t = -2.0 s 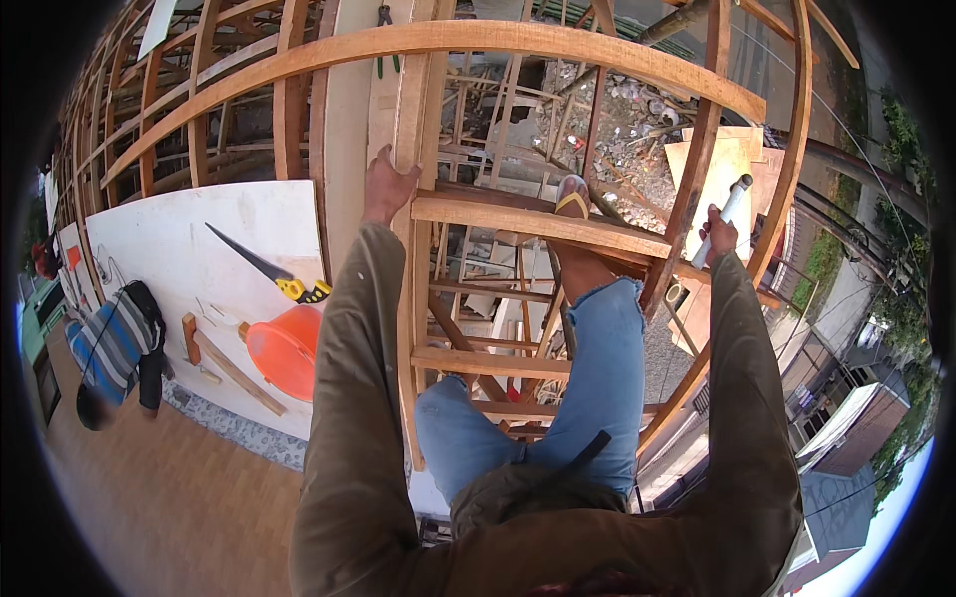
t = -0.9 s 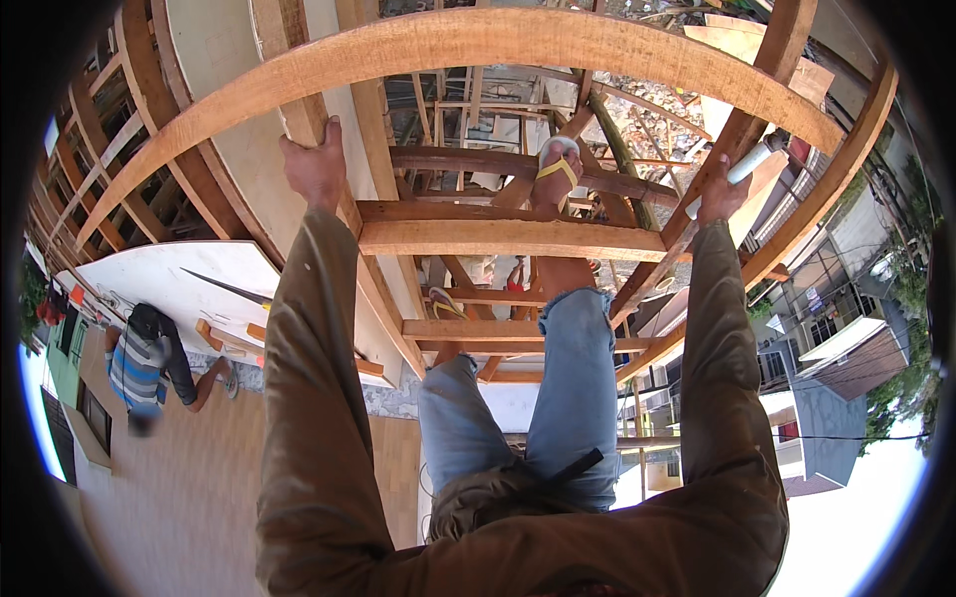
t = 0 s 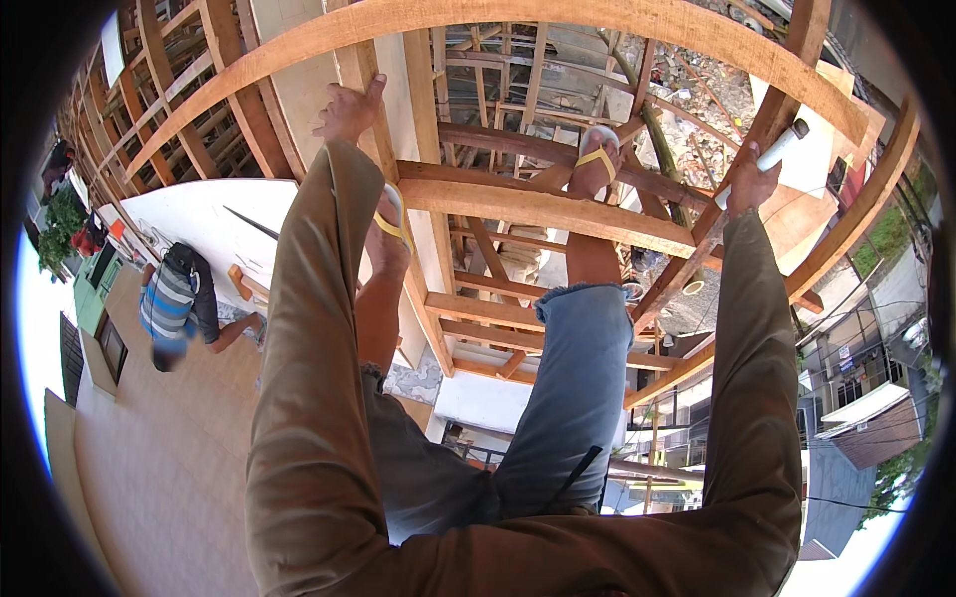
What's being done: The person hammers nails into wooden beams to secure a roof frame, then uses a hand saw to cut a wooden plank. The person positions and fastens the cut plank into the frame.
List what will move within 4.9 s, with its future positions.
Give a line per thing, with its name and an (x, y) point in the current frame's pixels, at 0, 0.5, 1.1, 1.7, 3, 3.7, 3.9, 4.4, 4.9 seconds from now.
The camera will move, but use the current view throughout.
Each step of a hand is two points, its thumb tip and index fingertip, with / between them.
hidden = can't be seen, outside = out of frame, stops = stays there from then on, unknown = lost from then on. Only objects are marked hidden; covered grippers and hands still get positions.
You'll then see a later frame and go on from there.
hammer with a white metal handle: (769, 157) (768, 146) (768, 141) (765, 141) (793, 156) (710, 91) (646, 24) outside outside
long wooden plank: (426, 7) (426, 7) (426, 7) (426, 7) (426, 7) (252, 78) (334, 27) (349, 20) (312, 26)
left hand: (384, 79)/(328, 94) (332, 342)/(300, 276) (387, 520)/(342, 510) (391, 542)/(381, 554) (330, 247)/(339, 250) (238, 122)/(201, 104) (236, 112)/(210, 77) (228, 90)/(222, 69) (174, 86)/(168, 74)
right hand: (752, 143)/(766, 146) (747, 138)/(763, 142) (744, 135)/(767, 139) (746, 134)/(771, 143) (773, 149)/(789, 156) (684, 75)/(714, 78) (622, 22)/(664, 8) outside outside

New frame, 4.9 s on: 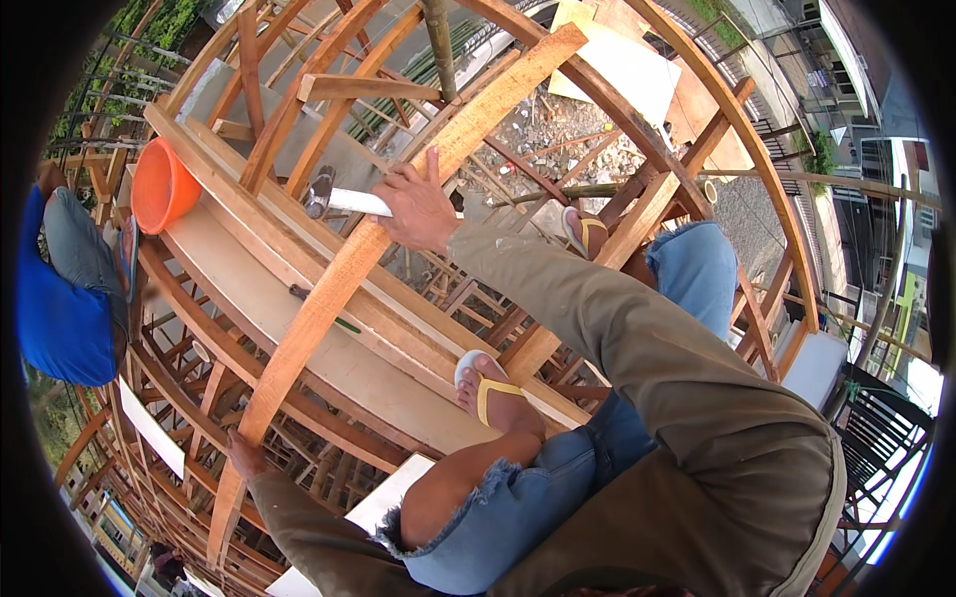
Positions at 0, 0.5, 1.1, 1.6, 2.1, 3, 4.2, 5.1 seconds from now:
hammer with a white metal handle: (366, 203) (345, 223) (354, 213) (352, 213) (349, 215) (324, 188) (323, 190) (394, 211)
long wooden plank: (332, 291) (327, 291) (327, 305) (335, 289) (334, 278) (305, 275) (323, 244) (291, 284)
left hand: (249, 440)/(236, 431) (238, 452)/(227, 437) (247, 443)/(235, 427) (249, 442)/(236, 423) (246, 435)/(237, 424) (224, 422)/(216, 411) (325, 268)/(289, 273) (325, 259)/(291, 266)
right hand: (375, 221)/(376, 200) (353, 238)/(352, 215) (361, 232)/(363, 208) (359, 231)/(363, 207) (356, 233)/(360, 212) (335, 203)/(341, 185) (333, 207)/(340, 188) (390, 231)/(405, 222)

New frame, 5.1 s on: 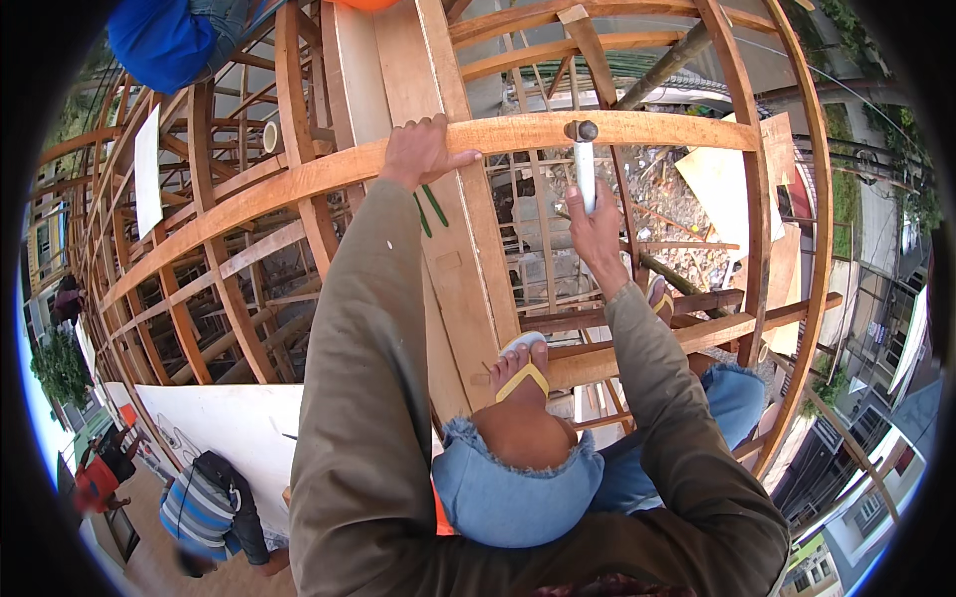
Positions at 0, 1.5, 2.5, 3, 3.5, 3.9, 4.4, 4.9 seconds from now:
hammer with a white metal handle: (586, 176) (558, 167) (487, 259) (338, 432) stops
hand saw with a yellow and black handle: hidden hidden (352, 452) (352, 452) (364, 448) (352, 471) (306, 401) (488, 215)
left hand: (479, 155)/(435, 132) (470, 156)/(425, 136) (451, 244)/(440, 233) (352, 392)/(358, 401) (378, 449)/(385, 462) (372, 469)/(381, 473) (341, 398)/(346, 401) (504, 296)/(498, 283)
right hand: (569, 187)/(578, 189) (552, 176)/(568, 177) (507, 263)/(515, 251) (443, 328)/(426, 292) (482, 297)/(475, 276) (460, 315)/(452, 293) (428, 404)/(394, 368) (537, 343)/(547, 292)

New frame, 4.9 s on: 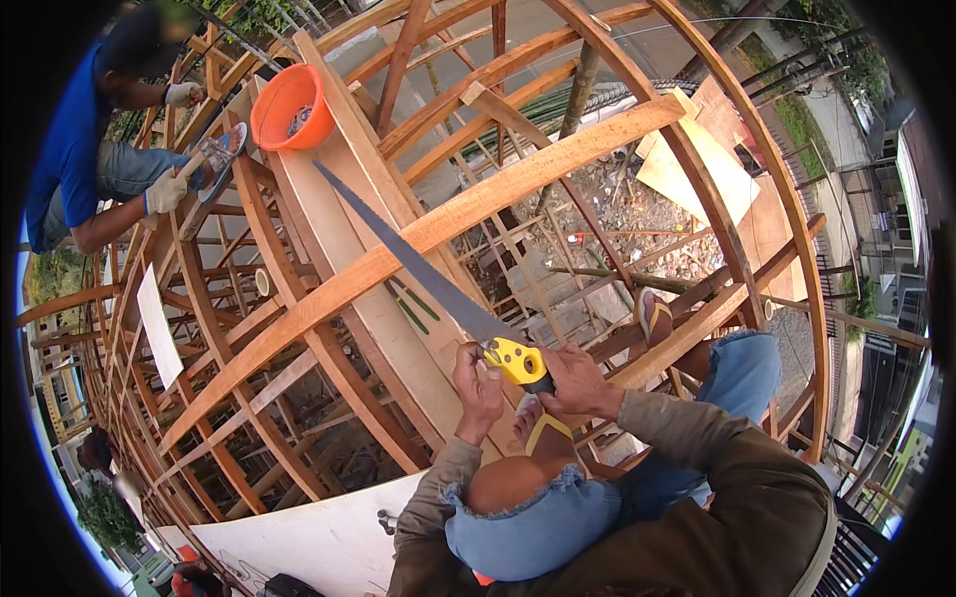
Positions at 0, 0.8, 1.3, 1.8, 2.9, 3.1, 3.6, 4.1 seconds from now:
hand saw with a yellow and black handle: (454, 301) (609, 108) (545, 93) (543, 86) (548, 102) stops
long wooden plank: (396, 252) (425, 226) (442, 224) (441, 220) (394, 254) stops
left hand: (494, 361)/(486, 353) (415, 255)/(382, 246) (415, 259)/(378, 250) (414, 258)/(378, 250) (431, 254)/(396, 231) (430, 251)/(396, 237) (427, 244)/(395, 246) (430, 243)/(401, 250)
right hand: (540, 391)/(531, 346) (598, 199)/(611, 191) (563, 162)/(570, 145) (562, 163)/(568, 143) (567, 157)/(587, 135) stops

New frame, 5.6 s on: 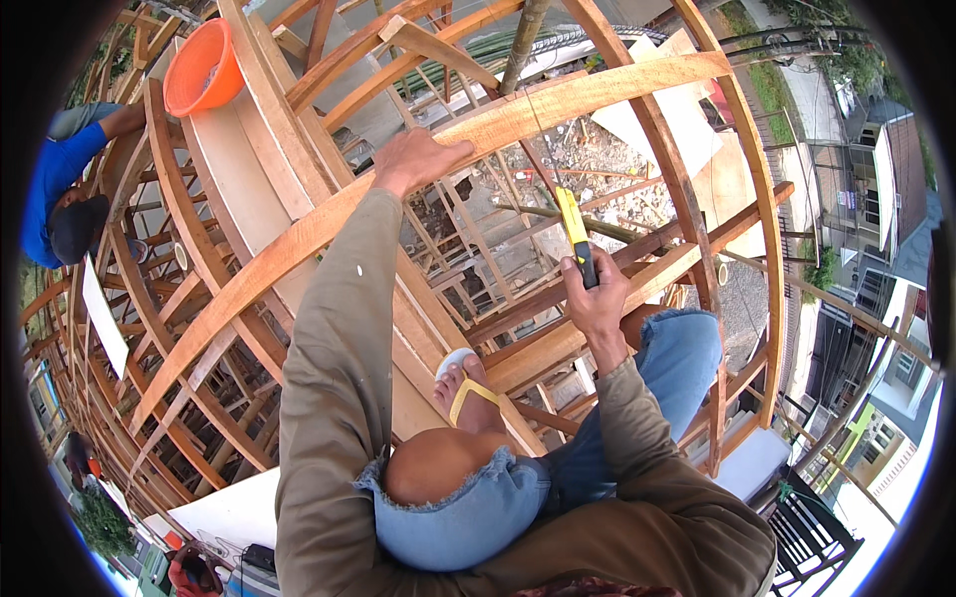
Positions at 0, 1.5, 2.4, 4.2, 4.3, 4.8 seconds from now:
hand saw with a yellow and black handle: (557, 179) (509, 199) (510, 205) (481, 129) (479, 124) (519, 177)
long wooden plank: (391, 173) (373, 193) (363, 201) (357, 200) (357, 197) (310, 218)
left hand: (473, 153)/(427, 160) (473, 151)/(433, 161) (473, 155)/(434, 159) (466, 167)/(437, 148) stops
right hand: (568, 258)/(580, 254) (542, 281)/(548, 267) (541, 283)/(550, 273) (534, 209)/(542, 208) (526, 192)/(534, 191) (570, 243)/(565, 244)

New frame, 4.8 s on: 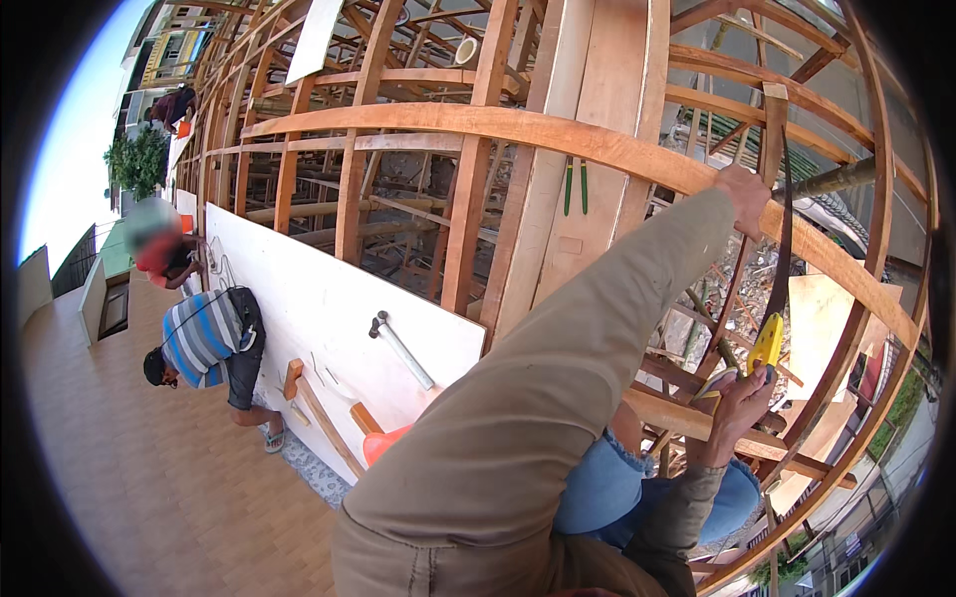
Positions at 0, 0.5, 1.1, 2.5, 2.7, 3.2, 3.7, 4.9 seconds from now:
hand saw with a yellow and black handle: (778, 291) (753, 275) (752, 283) (726, 245) (726, 240) (726, 255) (737, 252) (703, 211)
long wooden plank: (609, 146) (618, 152) (575, 142) (632, 151) (622, 145) (629, 163) (618, 146) (578, 167)
left hand: (752, 241)/(745, 205) (731, 221)/(728, 185) (729, 225)/(731, 194) (672, 175)/(659, 109) (644, 160)/(603, 130) (656, 176)/(606, 153) (661, 161)/(611, 143) (634, 179)/(585, 164)
right hand: (766, 366)/(755, 361) (729, 351)/(732, 349) (730, 356)/(725, 354) (700, 320)/(705, 321) (702, 319)/(710, 319) (705, 325)/(713, 326) (724, 322)/(730, 325) (696, 286)/(700, 287)

